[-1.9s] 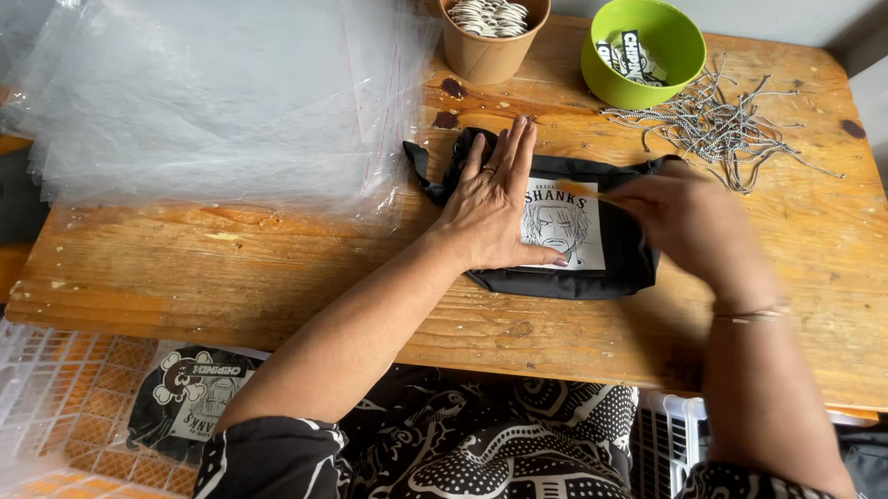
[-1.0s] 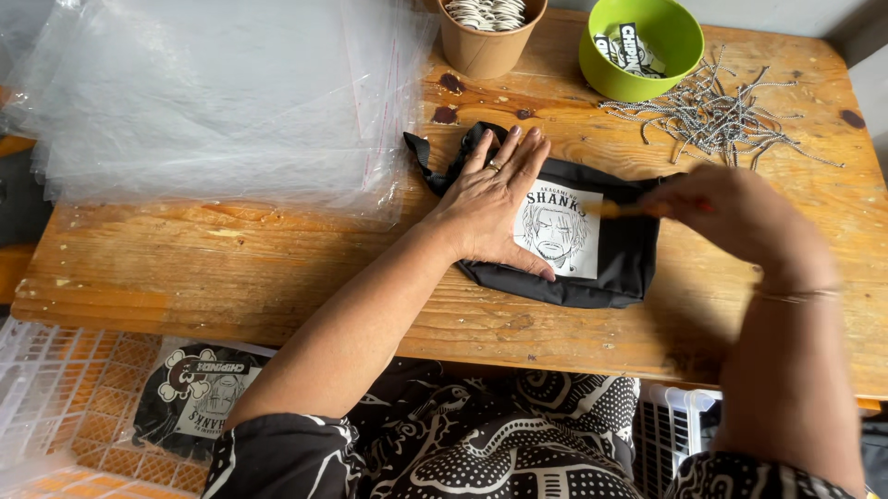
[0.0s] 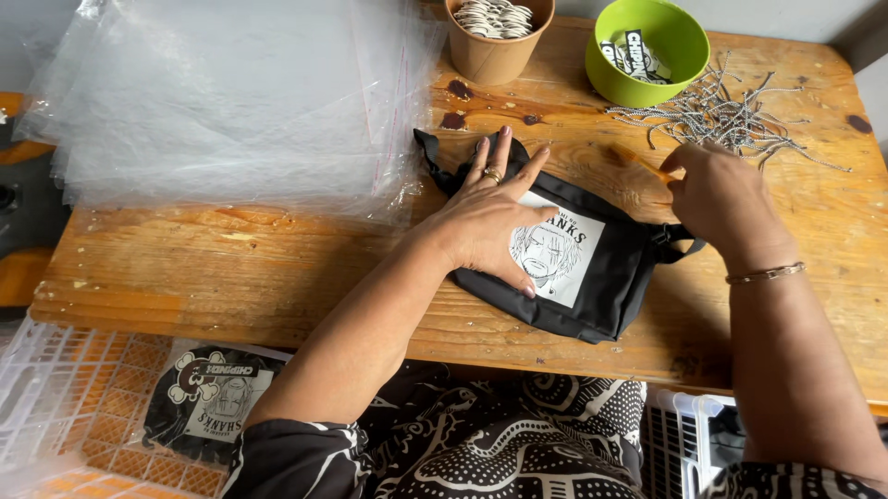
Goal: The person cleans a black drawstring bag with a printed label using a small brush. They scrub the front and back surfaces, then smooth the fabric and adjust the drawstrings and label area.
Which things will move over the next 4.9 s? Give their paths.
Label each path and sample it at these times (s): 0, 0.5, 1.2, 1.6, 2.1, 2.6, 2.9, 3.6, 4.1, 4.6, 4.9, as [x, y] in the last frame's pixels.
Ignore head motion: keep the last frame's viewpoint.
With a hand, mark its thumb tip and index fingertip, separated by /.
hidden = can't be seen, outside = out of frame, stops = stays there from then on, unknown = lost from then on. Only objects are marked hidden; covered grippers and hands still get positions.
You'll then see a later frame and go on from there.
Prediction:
black sling bag with white Shanks label: [549, 244] [542, 245] [551, 253] [526, 239] [514, 242] [514, 233] [504, 226] [515, 227] stops
orange toothbrush: [666, 176] [648, 185] [648, 185] [648, 185] [648, 185] [648, 185] [648, 185] [621, 198] [588, 189] [637, 233] [621, 233]
left hand: [527, 295]/[558, 215] [578, 257]/[537, 172] [562, 273]/[547, 207] [586, 265]/[553, 174] [550, 298]/[566, 188] [564, 265]/[550, 176] [574, 253]/[548, 161] [574, 217]/[522, 149] [564, 239]/[522, 132] [567, 237]/[520, 147] [562, 196]/[521, 149]
right hand: [677, 187]/[665, 171] [539, 155]/[545, 155] [639, 63]/[659, 91] [607, 199]/[578, 169] [648, 144]/[634, 148] [600, 233]/[607, 222] [666, 175]/[672, 167] [610, 199]/[602, 190] [582, 183]/[589, 173] [657, 234]/[664, 240] [620, 226]/[626, 225]

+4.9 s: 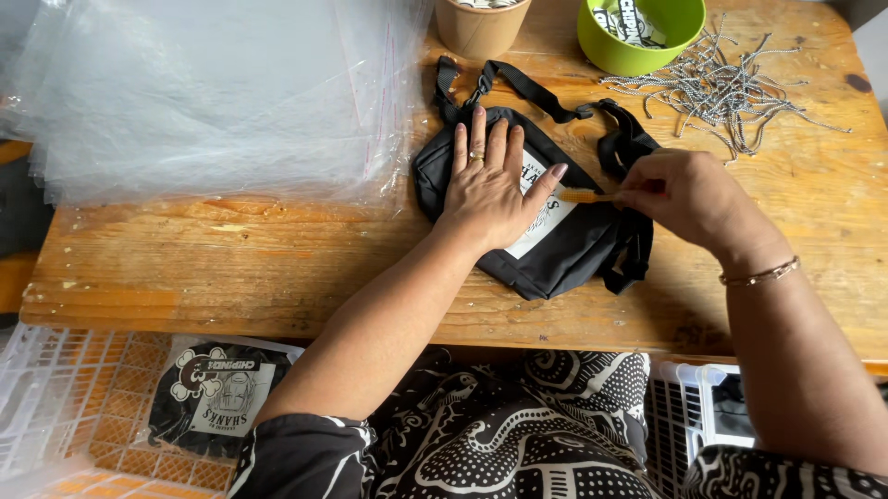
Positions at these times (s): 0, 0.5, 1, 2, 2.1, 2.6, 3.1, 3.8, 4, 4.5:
orange toothbrush: [624, 197] [592, 253] [596, 245] [646, 202] [614, 234] [620, 233] [649, 196] [549, 123] [542, 133] [548, 129]
left hand: [560, 171]/[516, 125] [559, 172]/[515, 126] [557, 175]/[514, 126] [559, 190]/[527, 132] [558, 192]/[527, 130] [560, 191]/[528, 129] [559, 211]/[555, 158] [578, 238]/[562, 177] [583, 244]/[571, 182] [585, 248]/[579, 185]
right hand: [621, 199]/[626, 198] [578, 260]/[585, 257] [582, 256]/[588, 254] [645, 221]/[655, 215] [612, 254]/[615, 251] [587, 266]/[595, 263] [652, 202]/[657, 203] [586, 118]/[573, 111] [584, 134]/[573, 112] [580, 131]/[578, 117]

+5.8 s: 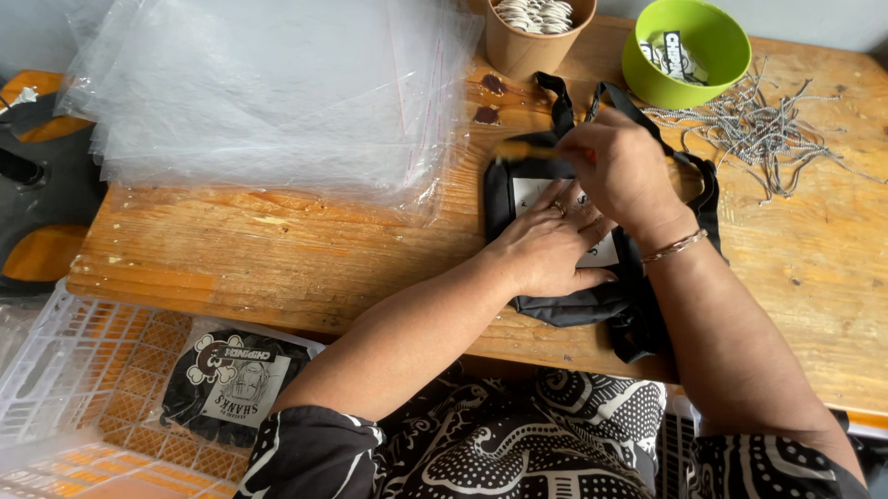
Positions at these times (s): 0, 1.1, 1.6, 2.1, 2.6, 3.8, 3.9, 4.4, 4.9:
black sling bag with white Shanks label: [563, 227] [562, 224] [585, 226] [581, 221] [569, 203] [567, 194] [568, 194] [565, 195] [564, 200]
orange toothbrush: [566, 154] [658, 160] [671, 178] [683, 196] [669, 188] [662, 259] [695, 261] [739, 168] [665, 205]
left hand: [621, 278]/[617, 217] [593, 227]/[541, 171] [573, 194]/[538, 191] [577, 205]/[558, 159] [576, 191]/[529, 151] [565, 178]/[532, 143] [586, 192]/[530, 139] [575, 195]/[531, 141] [567, 200]/[532, 145]
right hand: [565, 152]/[561, 150] [669, 165]/[664, 158] [679, 154]/[673, 144] [704, 198]/[691, 191] [683, 190]/[679, 183] [671, 259]/[675, 264] [713, 263]/[703, 263] [728, 166]/[725, 157] [664, 209]/[660, 206]

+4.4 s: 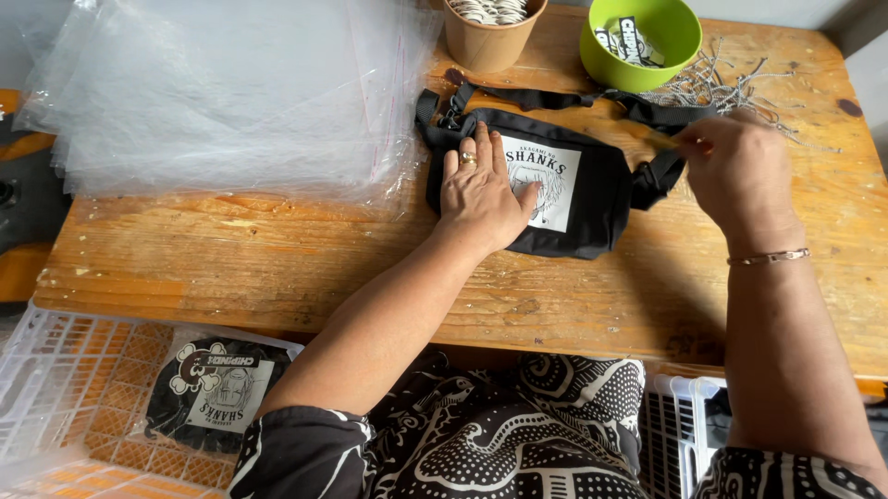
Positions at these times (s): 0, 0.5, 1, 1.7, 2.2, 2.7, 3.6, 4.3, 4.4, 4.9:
black sling bag with white Shanks label: [530, 183] [530, 188] [527, 189] [608, 166] [553, 146] [546, 172] [536, 178] [534, 170] [531, 171] [527, 171]
orange toothbrush: [694, 147] [627, 187] [678, 125] [802, 127] [664, 111] [593, 151] [573, 135] [575, 213] [598, 190] [645, 191]
left hand: [539, 182]/[494, 132] [532, 187]/[496, 136] [532, 184]/[493, 141] [499, 224]/[546, 154] [496, 156]/[468, 142] [537, 207]/[494, 171] [545, 219]/[493, 187] [509, 198]/[481, 172] [507, 197]/[482, 169] [492, 201]/[475, 174]
right hand: [684, 145]/[681, 137] [625, 190]/[622, 188] [690, 119]/[698, 124] [757, 138]/[769, 148] [637, 108]/[672, 95] [594, 167]/[586, 158] [574, 146]/[561, 136] [578, 221]/[569, 210] [607, 200]/[600, 192] [639, 194]/[648, 201]

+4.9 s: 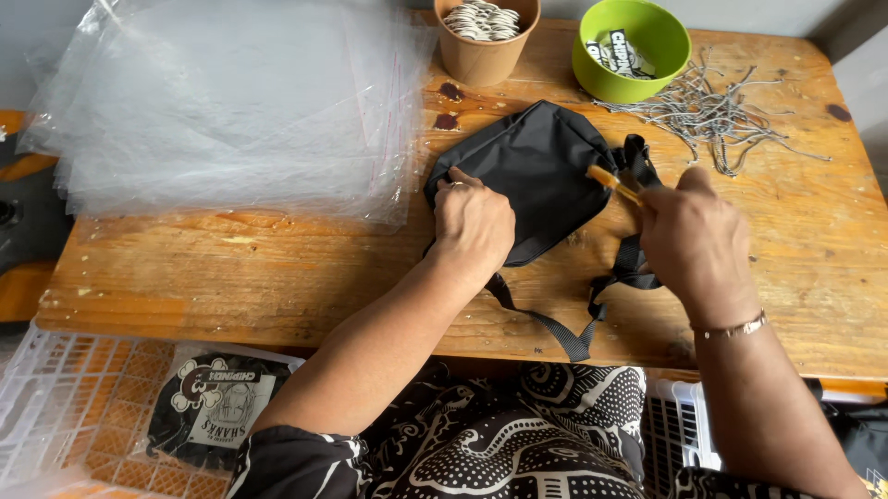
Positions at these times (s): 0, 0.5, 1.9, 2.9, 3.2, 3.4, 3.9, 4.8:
black sling bag with white Shanks label: [522, 180] [524, 182] [521, 182] [637, 121] [547, 186] [554, 188] [538, 198] [533, 207]
orange toothbrush: [638, 198] [597, 159] [524, 158] [737, 196] [619, 240] [615, 181] [593, 173] [616, 199]
left hand: [488, 211]/[471, 184] [503, 214]/[493, 167] [539, 224]/[504, 174] [473, 129]/[445, 88] [487, 139]/[462, 121] [566, 228]/[488, 131] [557, 238]/[464, 166] [556, 209]/[518, 153]
right hand: [632, 202]/[642, 208] [601, 164]/[598, 157] [531, 160]/[524, 160] [731, 144]/[749, 163] [605, 270]/[611, 249] [621, 175]/[634, 183] [599, 173]/[603, 175] [621, 199]/[614, 202]

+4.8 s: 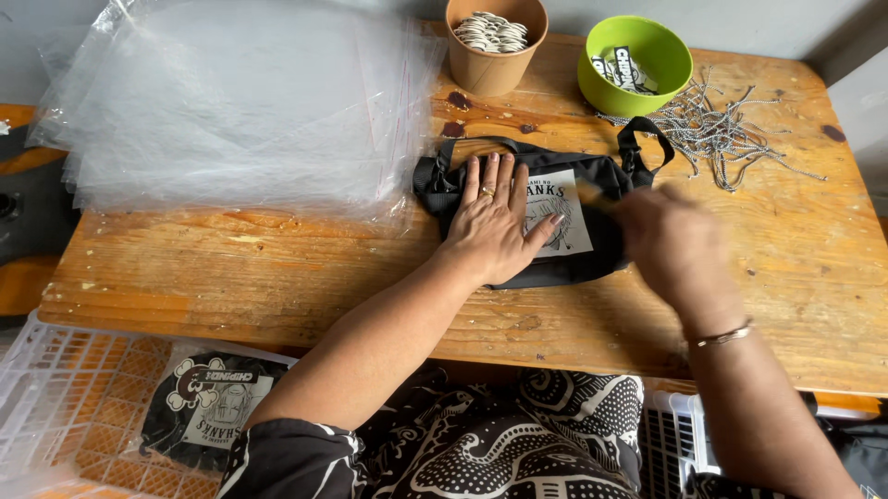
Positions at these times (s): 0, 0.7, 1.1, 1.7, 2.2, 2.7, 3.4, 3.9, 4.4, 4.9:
black sling bag with white Shanks label: [538, 216] [539, 218] [544, 216] [542, 219] [544, 220] [547, 221] [550, 221] [558, 227] [561, 247] [556, 246]
orange toothbrush: [619, 211] [608, 191] [565, 218] [608, 233] [650, 247] [683, 247] [636, 168] [729, 146] [573, 167] [645, 71]
left hand: [561, 218]/[524, 164] [566, 221]/[517, 152] [570, 227]/[522, 146] [567, 227]/[521, 142] [563, 223]/[528, 150] [571, 231]/[538, 159] [578, 242]/[537, 166] [589, 272]/[552, 179] [601, 292]/[562, 203] [586, 293]/[554, 205]
right hand: [624, 210]/[617, 213] [608, 187]/[606, 181] [568, 221]/[560, 220] [679, 149]/[672, 167] [651, 251]/[641, 244] [692, 248]/[685, 244] [637, 168]/[636, 164] [715, 146]/[711, 146] [567, 177]/[567, 163] [659, 74]/[662, 70]

